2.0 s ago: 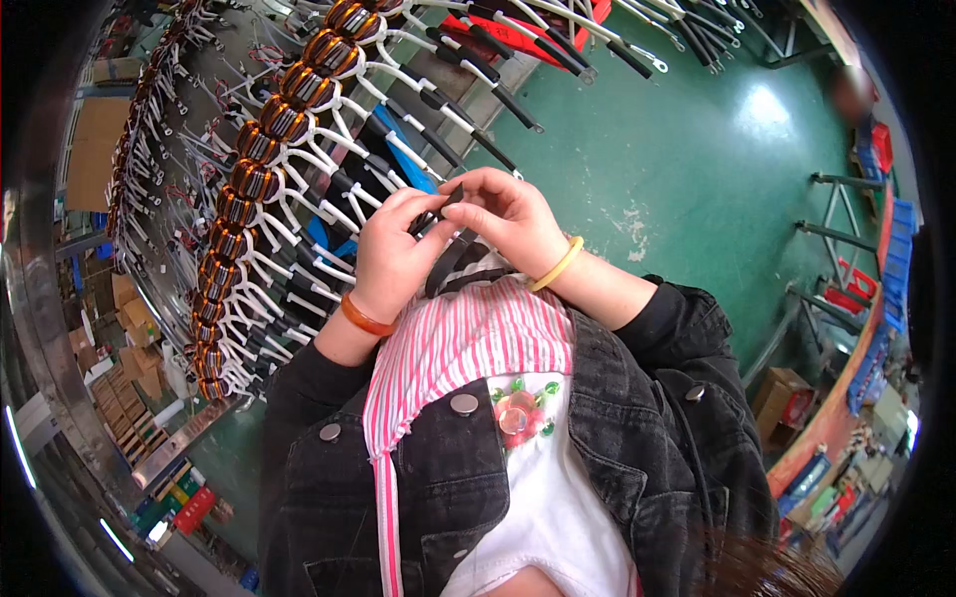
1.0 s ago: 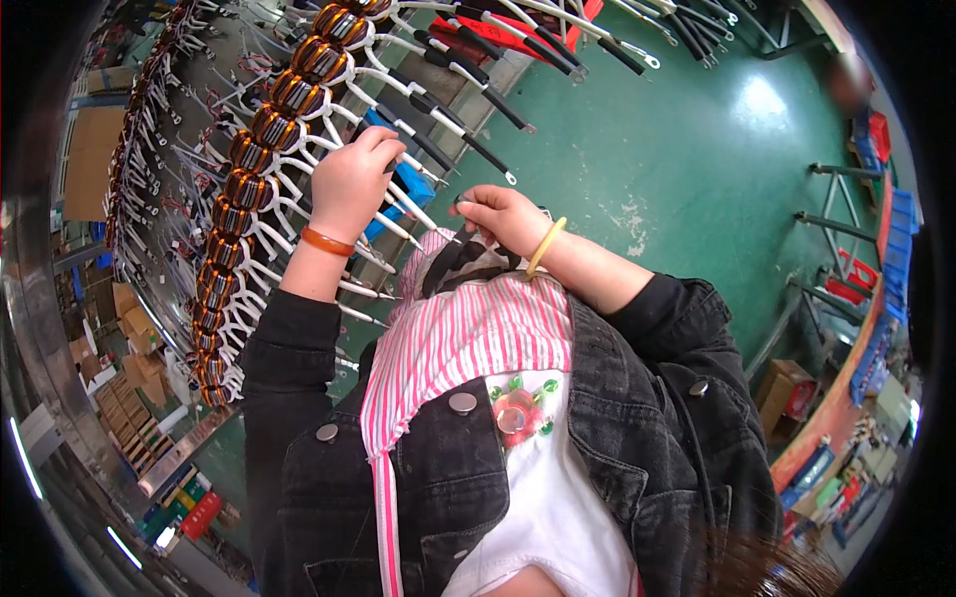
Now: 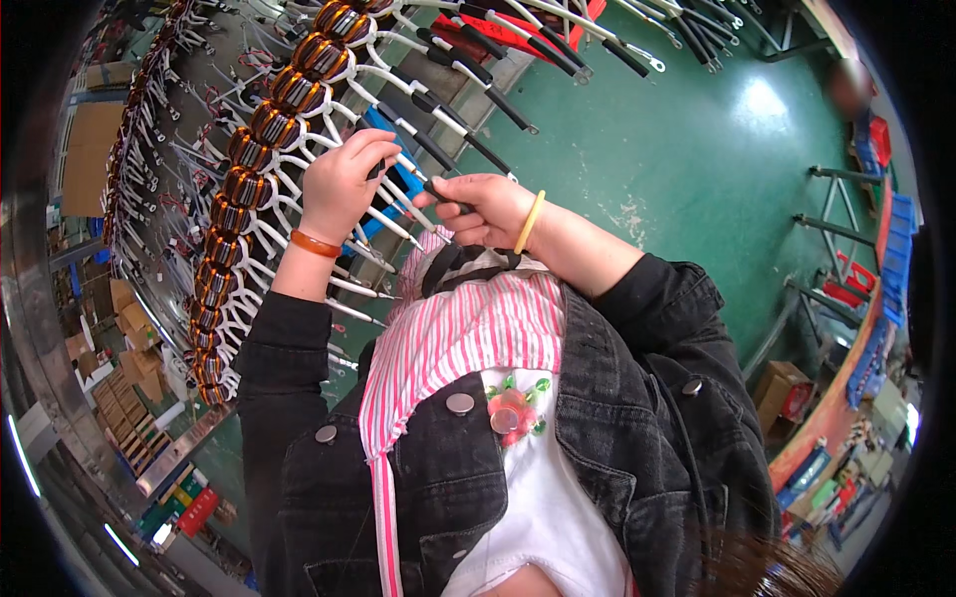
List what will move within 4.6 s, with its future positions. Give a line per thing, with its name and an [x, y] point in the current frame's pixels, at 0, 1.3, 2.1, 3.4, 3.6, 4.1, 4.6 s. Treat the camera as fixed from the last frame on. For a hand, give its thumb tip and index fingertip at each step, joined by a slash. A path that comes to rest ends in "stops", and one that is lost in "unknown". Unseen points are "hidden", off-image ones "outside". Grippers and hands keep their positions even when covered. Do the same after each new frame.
black heat-shrink sleeve: [447, 197] [426, 176] [420, 163] [409, 155] [406, 155] [399, 154] [412, 162]
right hand: [439, 182]/[419, 201] [412, 165]/[413, 187] [412, 175]/[430, 165] [397, 171]/[409, 171] [398, 163]/[408, 166] [403, 147]/[389, 170] [421, 159]/[403, 180]

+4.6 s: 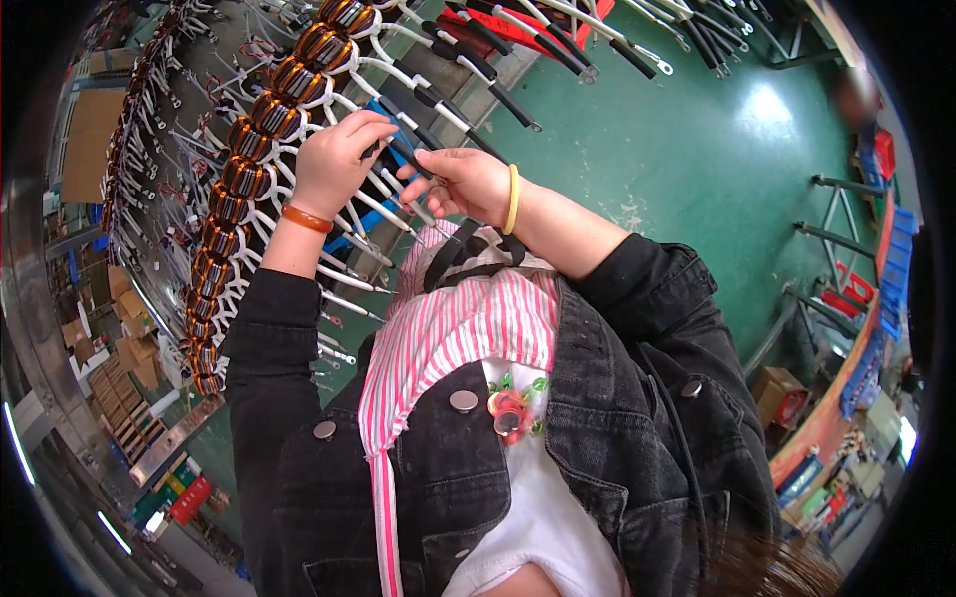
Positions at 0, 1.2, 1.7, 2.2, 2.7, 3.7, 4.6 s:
black heat-shrink sleeve: hidden hidden hidden hidden [438, 245] [495, 227] [459, 225]
bunch of black sleeves: [369, 151] [353, 183] [345, 189] [342, 218] [418, 237] [457, 260] [422, 264]
left hand: [382, 141]/[392, 129] [354, 189]/[362, 163] [359, 179]/[360, 159] [382, 221]/[383, 184] [435, 223]/[461, 201] [492, 255]/[479, 240] [452, 249]/[444, 233]
right hand: [421, 154]/[402, 175] [396, 209]/[400, 197] [411, 187]/[407, 200] [452, 219]/[446, 217] [459, 233]/[464, 232] [500, 249]/[498, 232] [452, 242]/[453, 231]

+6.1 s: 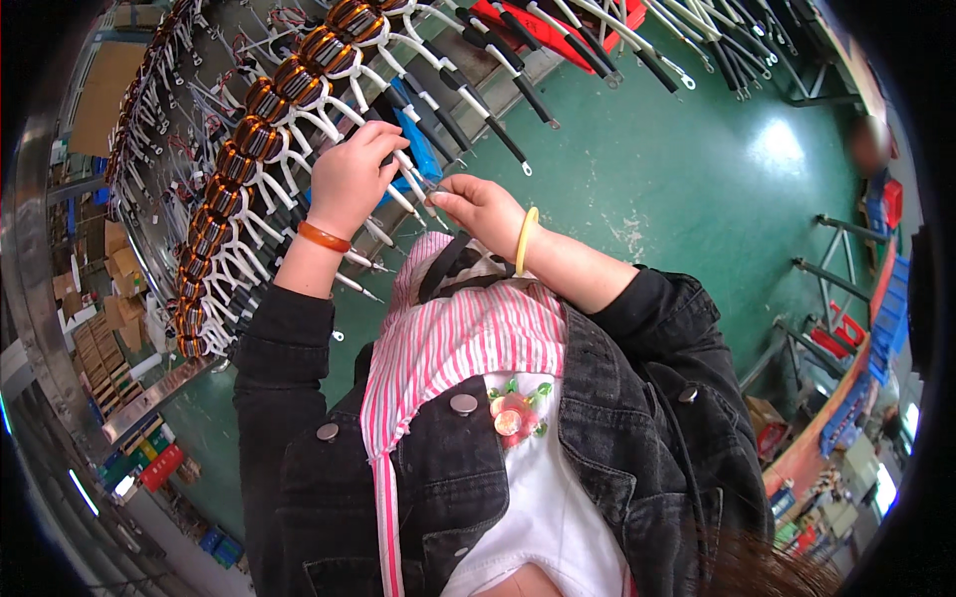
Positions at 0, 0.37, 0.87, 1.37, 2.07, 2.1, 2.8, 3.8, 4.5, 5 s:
black heat-shrink sleeve: [435, 191] [431, 183] [439, 189] [428, 173] [434, 177] [434, 178] [408, 163] [412, 159] [412, 165] [424, 159]
bunch of black sleeves: [387, 160] [388, 161] [388, 160] [396, 157] [392, 159] [392, 160] [379, 152] [370, 142] [365, 159] [359, 153]
left hand: [397, 161]/[403, 146] [396, 160]/[404, 146] [396, 157]/[405, 144] [404, 154]/[412, 142] [403, 157]/[410, 146] [402, 157]/[410, 146] [385, 150]/[396, 136] [383, 138]/[391, 119] [377, 153]/[373, 148] [393, 147]/[368, 126]
right hand: [433, 200]/[437, 208] [420, 182]/[418, 204] [429, 171]/[413, 199] [422, 168]/[439, 174] [427, 163]/[428, 181] [423, 164]/[423, 185] [398, 165]/[399, 181] [431, 159]/[413, 183] [445, 186]/[434, 214] [448, 167]/[439, 181]

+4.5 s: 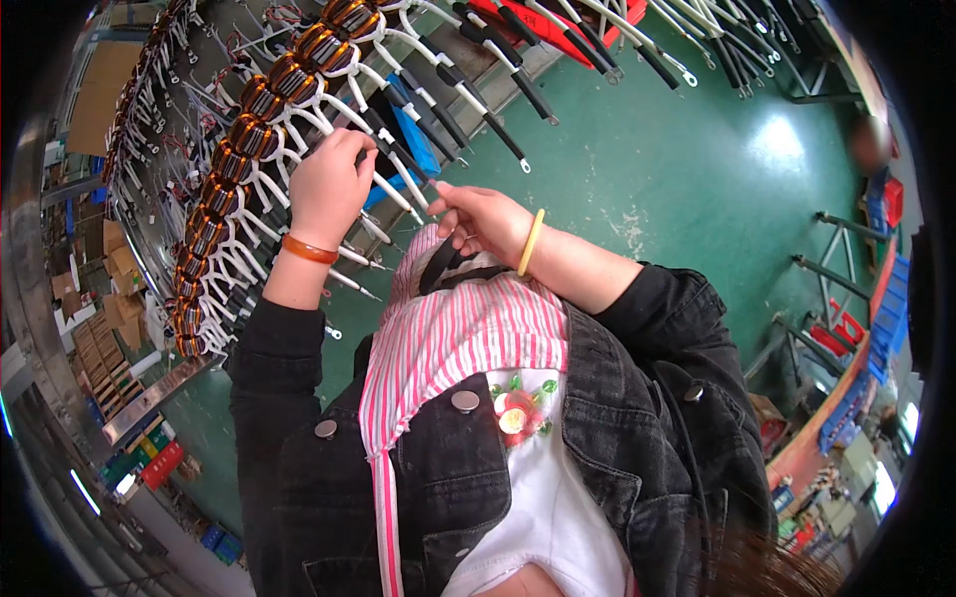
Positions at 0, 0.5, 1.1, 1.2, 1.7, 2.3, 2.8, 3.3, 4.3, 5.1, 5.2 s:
black heat-shrink sleeve: hidden hidden hidden hidden [455, 251] [460, 236] [464, 223] [435, 237] [473, 235] [464, 236] [457, 230]
bunch of black sleeves: [361, 157] [355, 151] [339, 165] [327, 173] [444, 237] [476, 263] [400, 241] [393, 262] [398, 183] [387, 183] [387, 184]
left hand: [374, 151]/[370, 146] [390, 145]/[364, 123] [374, 159]/[352, 134] [357, 163]/[357, 147] [446, 212]/[476, 208] [459, 218]/[494, 218] [418, 227]/[438, 225] [429, 257]/[423, 239] [394, 180]/[410, 164] [405, 179]/[410, 170] [404, 180]/[410, 170]
right hand: [442, 184]/[432, 212] [446, 165]/[436, 178] [457, 171]/[451, 193] [468, 181]/[464, 201] [475, 239]/[480, 236] [492, 248]/[489, 230] [487, 225]/[494, 224] [435, 255]/[445, 243] [475, 239]/[465, 242] [466, 224]/[446, 242] [457, 219]/[438, 239]

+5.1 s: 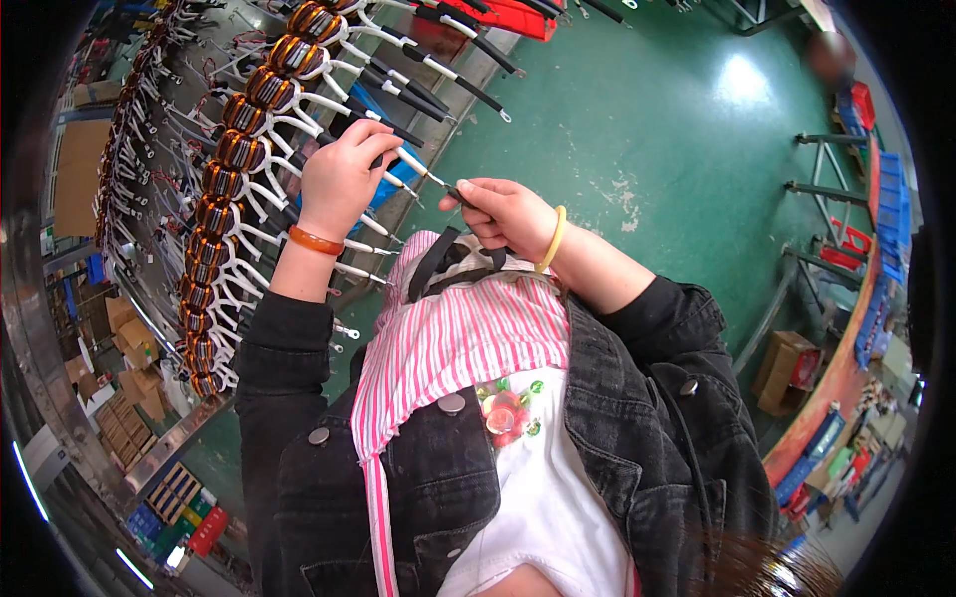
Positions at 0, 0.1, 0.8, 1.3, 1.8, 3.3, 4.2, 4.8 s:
black heat-shrink sleeve: [462, 199] [453, 195] [435, 181] [429, 181] [421, 169] [401, 164] stops
black heat-shrink sleeve: hidden hidden hidden hidden hidden [435, 209] [458, 176] [429, 211]
bunch of black sleeves: [376, 161] [377, 162] [380, 164] [380, 168] [380, 165] [400, 235] [366, 196] [348, 182]
left hand: [393, 155]/[396, 145] [392, 156]/[396, 145] [388, 156]/[397, 144] [389, 157]/[398, 145] [393, 153]/[399, 141] [429, 217]/[428, 201] [396, 189]/[396, 171] [372, 168]/[376, 150]
right hand: [461, 184]/[445, 208] [451, 181]/[437, 206] [432, 167]/[421, 188] [434, 173]/[424, 190] [434, 160]/[414, 180] [454, 192]/[457, 190] [450, 181]/[447, 185] [430, 221]/[436, 228]

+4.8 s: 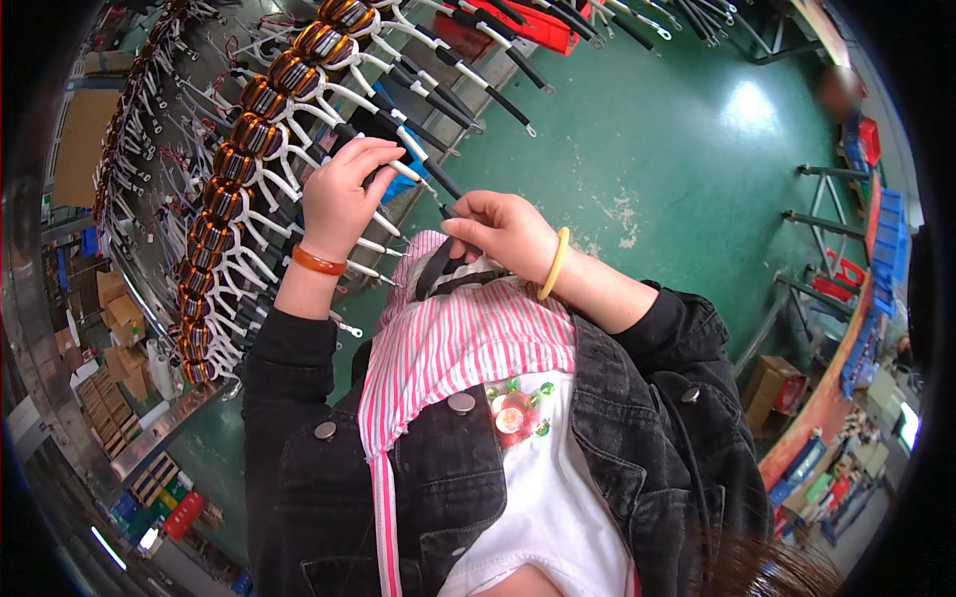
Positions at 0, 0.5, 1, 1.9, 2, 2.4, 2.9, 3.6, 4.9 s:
black heat-shrink sleeve: [448, 216] [449, 221] [429, 201] [421, 196] [432, 201] [416, 188] [412, 182] [425, 194] [400, 180]
bunch of black sleeves: [369, 179] [368, 185] [366, 186] [364, 190] [364, 189] [365, 188] [362, 187] [363, 189] [348, 178]
left hand: [395, 167]/[400, 150] [392, 173]/[400, 157] [391, 174]/[399, 158] [390, 174]/[396, 160] [390, 173]/[396, 159] [390, 171]/[398, 157] [388, 170]/[396, 156] [388, 173]/[396, 158] [368, 161]/[378, 146]
right hand: [449, 227]/[453, 234] [439, 204]/[433, 225] [426, 198]/[424, 220] [417, 189]/[412, 200] [422, 188]/[404, 209] [410, 184]/[413, 204] [406, 178]/[410, 195] [413, 174]/[405, 199] [411, 171]/[385, 196]

